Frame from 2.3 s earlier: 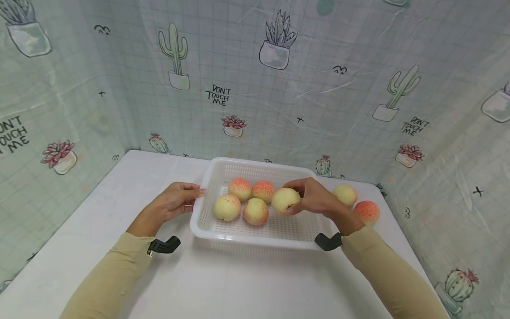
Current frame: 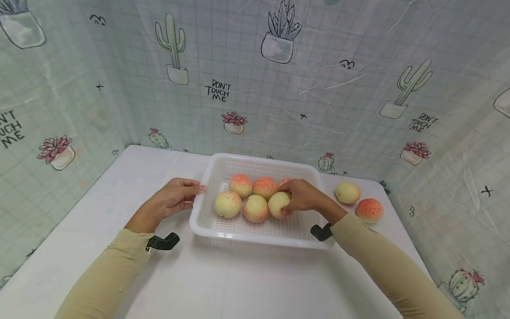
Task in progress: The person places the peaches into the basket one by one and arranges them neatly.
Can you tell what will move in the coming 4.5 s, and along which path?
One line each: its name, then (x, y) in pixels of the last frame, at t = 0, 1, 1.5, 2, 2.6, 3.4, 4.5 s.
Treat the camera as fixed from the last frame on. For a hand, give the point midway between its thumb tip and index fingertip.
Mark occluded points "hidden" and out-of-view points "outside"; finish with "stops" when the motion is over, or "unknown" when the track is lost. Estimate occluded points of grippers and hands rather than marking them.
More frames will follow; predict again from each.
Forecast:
right hand: (278, 205) (279, 202) (309, 186) (348, 181) (374, 201) stops

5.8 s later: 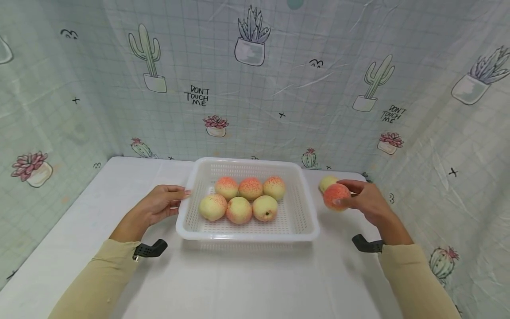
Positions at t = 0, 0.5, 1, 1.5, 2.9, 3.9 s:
red-orange peach: (336, 197) (331, 196) (320, 196) (310, 199) (289, 214) (282, 221)
right hand: (334, 192) (328, 190) (317, 193) (306, 196) (284, 212) (280, 223)

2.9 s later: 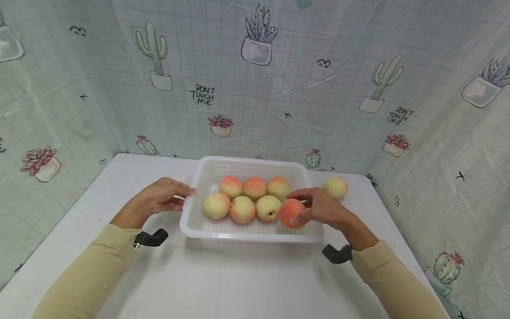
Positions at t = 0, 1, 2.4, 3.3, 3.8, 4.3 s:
red-orange peach: (292, 214) (286, 221) stops
right hand: (288, 211) (283, 223) (323, 181) (343, 183) (336, 185) (334, 183)

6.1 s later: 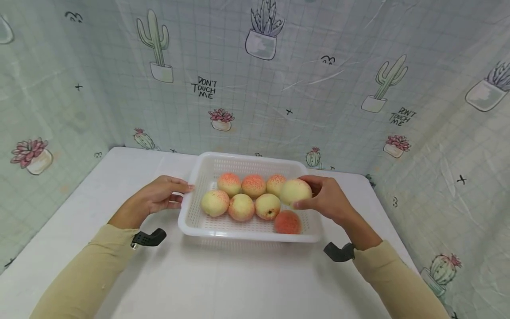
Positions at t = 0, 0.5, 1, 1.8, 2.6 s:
pale yellow peach with pink blush: (296, 193) (267, 202) (240, 207) (216, 213) (222, 219)
right hand: (293, 193) (262, 203) (234, 211) (213, 214) (218, 215)

